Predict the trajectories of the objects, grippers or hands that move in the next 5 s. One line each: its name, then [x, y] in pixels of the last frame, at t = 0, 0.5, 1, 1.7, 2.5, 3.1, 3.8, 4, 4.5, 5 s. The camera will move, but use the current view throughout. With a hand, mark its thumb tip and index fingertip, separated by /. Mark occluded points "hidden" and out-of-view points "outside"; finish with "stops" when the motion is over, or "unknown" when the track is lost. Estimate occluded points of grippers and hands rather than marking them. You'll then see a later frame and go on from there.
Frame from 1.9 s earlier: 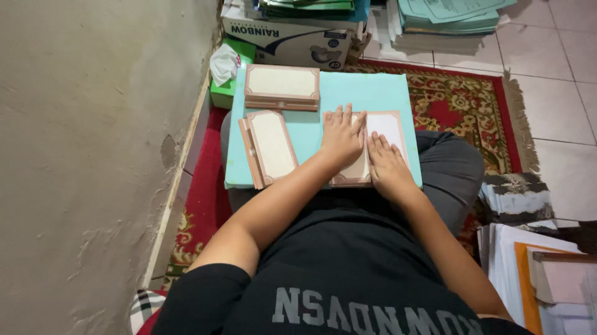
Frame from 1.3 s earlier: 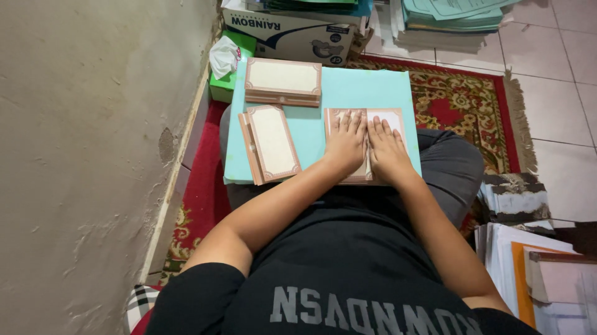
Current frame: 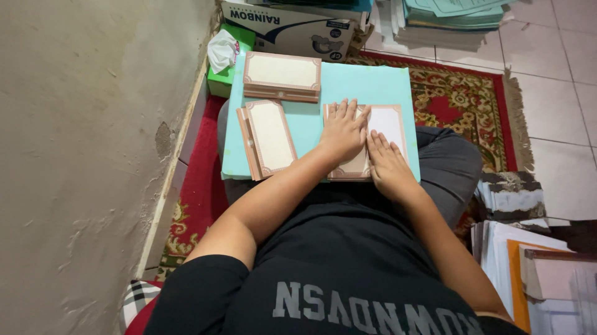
cream card with brown border: [347, 142] [346, 143] [347, 142] [349, 143] [350, 142] [327, 133] [279, 135] stops
cream card with brown border: [385, 135] [385, 135] [385, 135] [385, 135] [385, 135] [385, 135] [385, 135] [385, 135] [377, 146] [383, 147]
left hand: [364, 129]/[369, 109] [363, 127]/[363, 106] [364, 128]/[368, 108] [366, 162]/[370, 138] [357, 184]/[374, 159] [330, 164]/[353, 144] [367, 149]/[375, 128] [372, 156]/[374, 131] [378, 167]/[373, 131] [379, 163]/[374, 129]
right hand: [373, 168]/[368, 136] [369, 160]/[368, 134] [368, 145]/[368, 121] [377, 137]/[372, 123] [382, 138]/[373, 123] [380, 138]/[374, 123] [378, 137]/[376, 125] [385, 136]/[387, 126] [396, 139]/[404, 139] [400, 138]/[396, 125]

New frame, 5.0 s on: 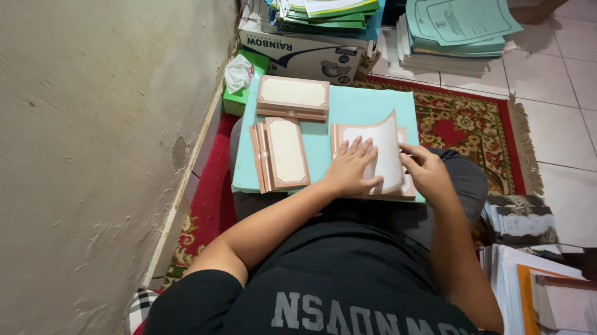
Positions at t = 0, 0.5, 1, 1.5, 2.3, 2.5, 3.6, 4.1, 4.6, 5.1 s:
cream card with brown border: [370, 158] [368, 157] [368, 157] [372, 156] [371, 157] [368, 157] [365, 152] [362, 151] [350, 155] [354, 157]
left hand: [381, 181]/[377, 149] [385, 173]/[375, 147] [376, 150]/[377, 153] [377, 151]/[374, 158] [373, 158]/[373, 160] [372, 160]/[369, 164] [376, 194]/[375, 153] [373, 159]/[385, 145] [370, 151]/[375, 133] [370, 148]/[367, 128]
right hand: [401, 157]/[398, 145] [408, 147]/[396, 146] [373, 161]/[382, 170] [376, 161]/[385, 170] [392, 163]/[400, 162] [409, 167]/[414, 157] [389, 188]/[378, 162] [353, 198]/[363, 200] [374, 186]/[368, 167] [380, 172]/[373, 147]

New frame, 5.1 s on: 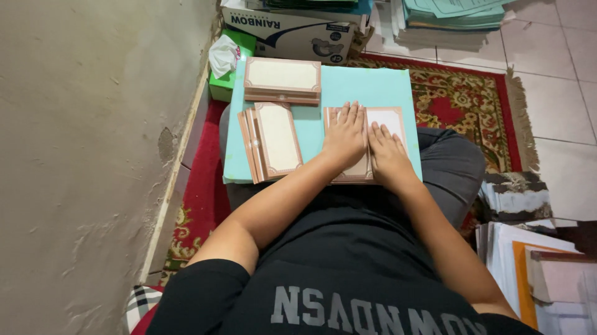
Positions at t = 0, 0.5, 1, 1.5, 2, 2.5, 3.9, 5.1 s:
right hand: [375, 155]/[368, 129] [370, 137]/[360, 113] [371, 139]/[361, 116] [375, 165]/[367, 137] [372, 145]/[364, 117] [370, 140]/[364, 113] [373, 171]/[370, 146] [374, 172]/[364, 145]

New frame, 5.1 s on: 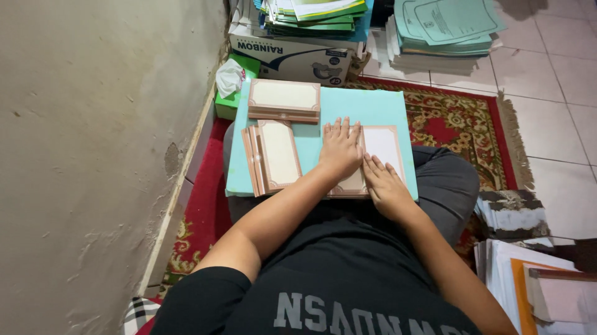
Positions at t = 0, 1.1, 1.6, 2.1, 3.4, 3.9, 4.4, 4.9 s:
cream card with brown border: [345, 161] [345, 161] [345, 161] [344, 161] [277, 155] stops
left hand: [358, 147]/[359, 124] [356, 146]/[354, 125] [355, 146]/[354, 125] [358, 147]/[353, 127] [301, 182]/[309, 165] [373, 253]/[357, 247] [391, 190]/[386, 184] [372, 179]/[370, 151]
right hand: [371, 188]/[361, 162] [361, 149]/[360, 128] [367, 185]/[365, 160] [364, 149]/[361, 128] [363, 141]/[368, 126] [365, 145]/[369, 141] [369, 146]/[374, 147] [372, 146]/[374, 146]

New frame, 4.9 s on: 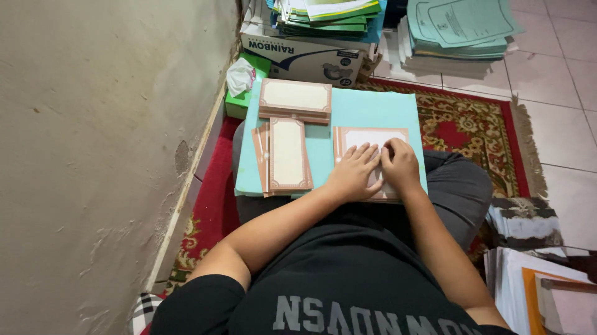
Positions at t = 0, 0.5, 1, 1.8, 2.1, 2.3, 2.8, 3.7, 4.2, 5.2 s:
cream card with brown border: [372, 163] [372, 163] [375, 161] [374, 160] [374, 160] [375, 159] [375, 160] [378, 160] [375, 159] [359, 162]
left hand: [382, 183]/[381, 154] [379, 181]/[383, 155] [379, 179]/[380, 154] [385, 159]/[381, 156] [385, 159]/[381, 156] [385, 159]/[380, 156] [385, 159]/[381, 155] [380, 165]/[378, 157] [378, 196]/[375, 152] [348, 144]/[346, 117]
right hand: [383, 149]/[385, 149] [405, 169]/[417, 158] [411, 165]/[415, 152] [382, 168]/[387, 153] [382, 169]/[388, 152] [383, 169]/[390, 151] [384, 169]/[389, 153] [397, 177]/[400, 156] [393, 170]/[392, 161] [368, 210]/[360, 177]

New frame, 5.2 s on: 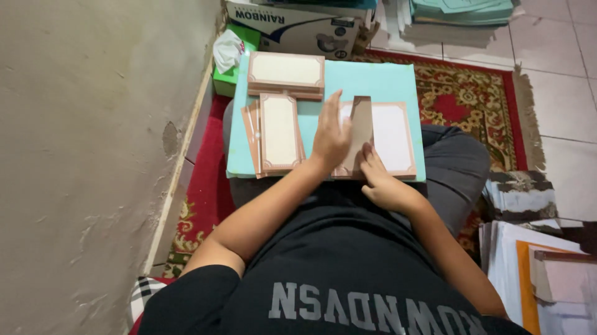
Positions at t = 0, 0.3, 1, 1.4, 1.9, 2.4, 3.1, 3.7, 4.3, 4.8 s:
left hand: [343, 120]/[341, 91] [370, 142]/[376, 122] [363, 136]/[364, 112] [364, 137]/[364, 112] [365, 136]/[365, 112] [364, 136]/[366, 112] [363, 138]/[363, 113] [368, 123]/[369, 103] [365, 129]/[362, 105] [362, 130]/[360, 106]
right hand: [365, 188]/[357, 154] [363, 186]/[350, 152] [376, 145]/[369, 119] [375, 130]/[370, 105] [377, 152]/[373, 123] [377, 143]/[368, 116] [376, 139]/[369, 112] [378, 171]/[372, 140] [373, 146]/[366, 124] [371, 129]/[363, 105]

